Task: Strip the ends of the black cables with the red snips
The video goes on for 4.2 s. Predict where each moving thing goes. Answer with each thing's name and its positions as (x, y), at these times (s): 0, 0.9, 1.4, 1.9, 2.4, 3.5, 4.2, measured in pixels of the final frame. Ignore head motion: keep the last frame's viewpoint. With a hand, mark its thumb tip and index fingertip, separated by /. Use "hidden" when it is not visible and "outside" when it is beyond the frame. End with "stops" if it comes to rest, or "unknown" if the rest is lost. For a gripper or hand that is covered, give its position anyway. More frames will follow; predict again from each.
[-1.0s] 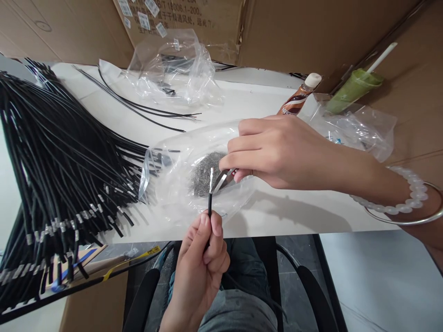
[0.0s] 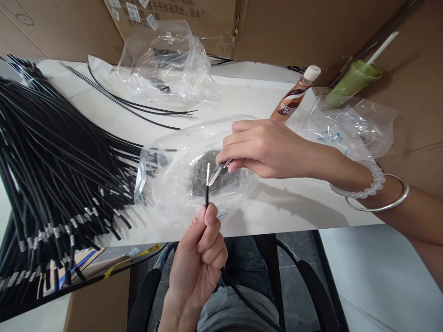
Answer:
red snips: (220, 171) (226, 178) (229, 178) (230, 175) stops
black cable: (207, 199) (203, 200) (205, 199) (205, 197) (204, 191) stops
left hand: (208, 210)/(208, 226) (204, 213)/(203, 229) (205, 213)/(206, 229) (206, 208)/(205, 222) (205, 203)/(202, 209) (204, 200)/(205, 204) (204, 202)/(208, 205)
right hand: (227, 163)/(222, 165) (230, 183)/(224, 173) (231, 184)/(225, 176) (226, 179)/(221, 177) (222, 177)/(218, 177) (230, 174)/(227, 175) (226, 178)/(221, 178)

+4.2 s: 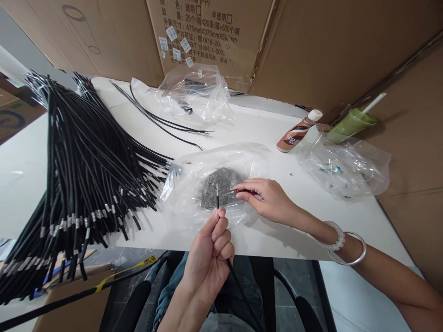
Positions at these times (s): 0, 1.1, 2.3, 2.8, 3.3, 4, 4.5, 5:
left hand: (215, 212)/(220, 215) (221, 212)/(225, 218) (219, 210)/(230, 219) (228, 210)/(237, 210) (230, 207)/(235, 204) (218, 211)/(229, 217) (222, 210)/(231, 217) (218, 210)/(230, 212)
right hand: (237, 193)/(231, 193) (236, 193)/(232, 195) (244, 192)/(238, 188) (242, 191)/(239, 187) (243, 188)/(243, 190) (238, 197)/(233, 188) stops

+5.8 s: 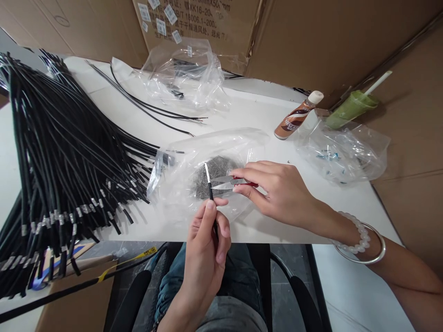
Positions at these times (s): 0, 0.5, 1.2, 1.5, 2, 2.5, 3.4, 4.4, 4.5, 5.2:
red snips: (234, 182) (235, 183) (234, 182) (239, 185) (242, 195) (239, 185) (238, 186) (242, 172) (241, 172) (229, 173)
left hand: (214, 200)/(228, 201) (216, 200)/(229, 203) (217, 199)/(231, 203) (222, 200)/(234, 199) (220, 198)/(228, 201) (220, 198)/(230, 195) (220, 200)/(230, 196) (222, 194)/(232, 190) (221, 194)/(231, 190) (222, 196)/(234, 196)
right hand: (235, 185)/(231, 177) (236, 187)/(232, 178) (237, 187)/(232, 178) (239, 190)/(234, 180) (240, 201)/(236, 188) (237, 191)/(232, 180) (237, 190)/(232, 179) (231, 175)/(244, 187) (232, 174)/(240, 185) (230, 178)/(233, 176)

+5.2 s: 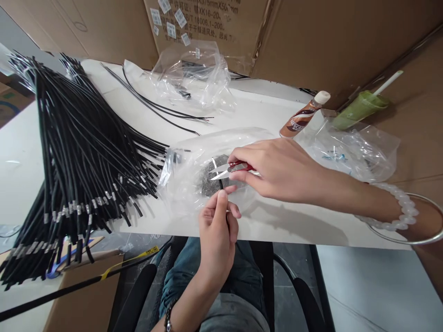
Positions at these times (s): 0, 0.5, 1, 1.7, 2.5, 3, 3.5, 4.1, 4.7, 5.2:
red snips: (234, 169) (251, 199) (247, 207) (233, 190) (242, 182) (237, 186) (242, 172) (256, 180) (246, 219) (242, 200)
black cable: (221, 185) (228, 196) (232, 201) (237, 211) (243, 216) (246, 221) (235, 221) (217, 207) (216, 211) (213, 229)
left hand: (227, 190)/(239, 191) (230, 205)/(235, 221) (235, 207)/(243, 216) (235, 223)/(245, 214) (236, 230)/(249, 214) (237, 234)/(252, 217) (228, 232)/(243, 219) (216, 212)/(228, 213) (220, 221)/(228, 206) (222, 217)/(229, 233)
right hand: (235, 174)/(238, 172) (243, 172)/(236, 181) (244, 177)/(252, 187) (242, 186)/(243, 186) (239, 182)/(254, 172) (256, 203)/(265, 203) (242, 206)/(256, 206) (225, 191)/(222, 190) (230, 200)/(238, 208) (237, 187)/(231, 191)

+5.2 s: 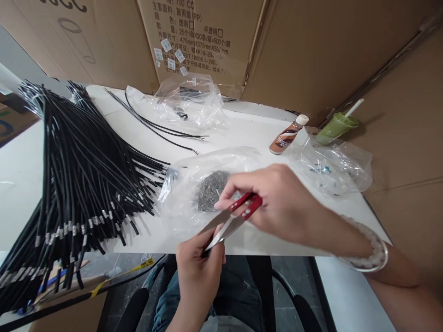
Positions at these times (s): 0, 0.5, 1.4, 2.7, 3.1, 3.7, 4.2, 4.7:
red snips: (235, 215) (226, 209) (196, 193) (264, 284) (277, 262) (295, 233) (282, 239) (240, 223)
black cable: (210, 244) (210, 246) (234, 224) hidden hidden (216, 284) (224, 235) (211, 226)
left hand: (219, 232)/(226, 247) (225, 232)/(233, 225) (237, 234)/(243, 226) unknown
right hand: (231, 203)/(226, 207) (238, 197)/(244, 203) (222, 197)/(219, 183) (259, 283)/(256, 277) unknown

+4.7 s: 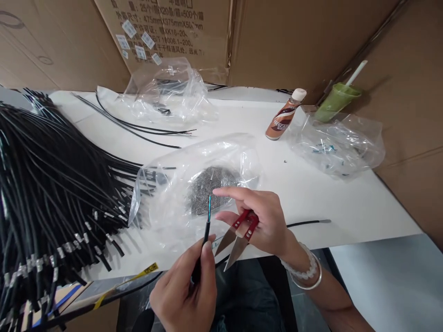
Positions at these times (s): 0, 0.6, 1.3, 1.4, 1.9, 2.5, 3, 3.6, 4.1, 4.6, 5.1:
red snips: (240, 232) (241, 223) (231, 246) (237, 246) (254, 232) (252, 231) (247, 228) (258, 254) (240, 226) (231, 220) (223, 224)
black cable: (206, 238) (206, 238) (206, 238) (206, 238) (204, 238) (209, 240) (206, 241) (203, 241) (204, 239) (201, 234) (200, 224)
left hand: (206, 250)/(211, 241) (208, 249)/(213, 242) (208, 251)/(214, 239) (208, 249)/(213, 240) (206, 247)/(213, 239) (209, 242)/(226, 248) (208, 243)/(215, 280) (199, 248)/(218, 261) (200, 241)/(221, 267) (199, 234)/(221, 262) (197, 220)/(217, 249)
right hand: (216, 217)/(215, 195) (215, 208)/(216, 201) (220, 213)/(207, 201) (221, 214)/(208, 202) (216, 225)/(226, 219) (214, 228)/(228, 219) (210, 218)/(216, 225) (217, 237)/(220, 241) (208, 235)/(203, 233) (205, 230)/(203, 223) (200, 215)/(201, 216)

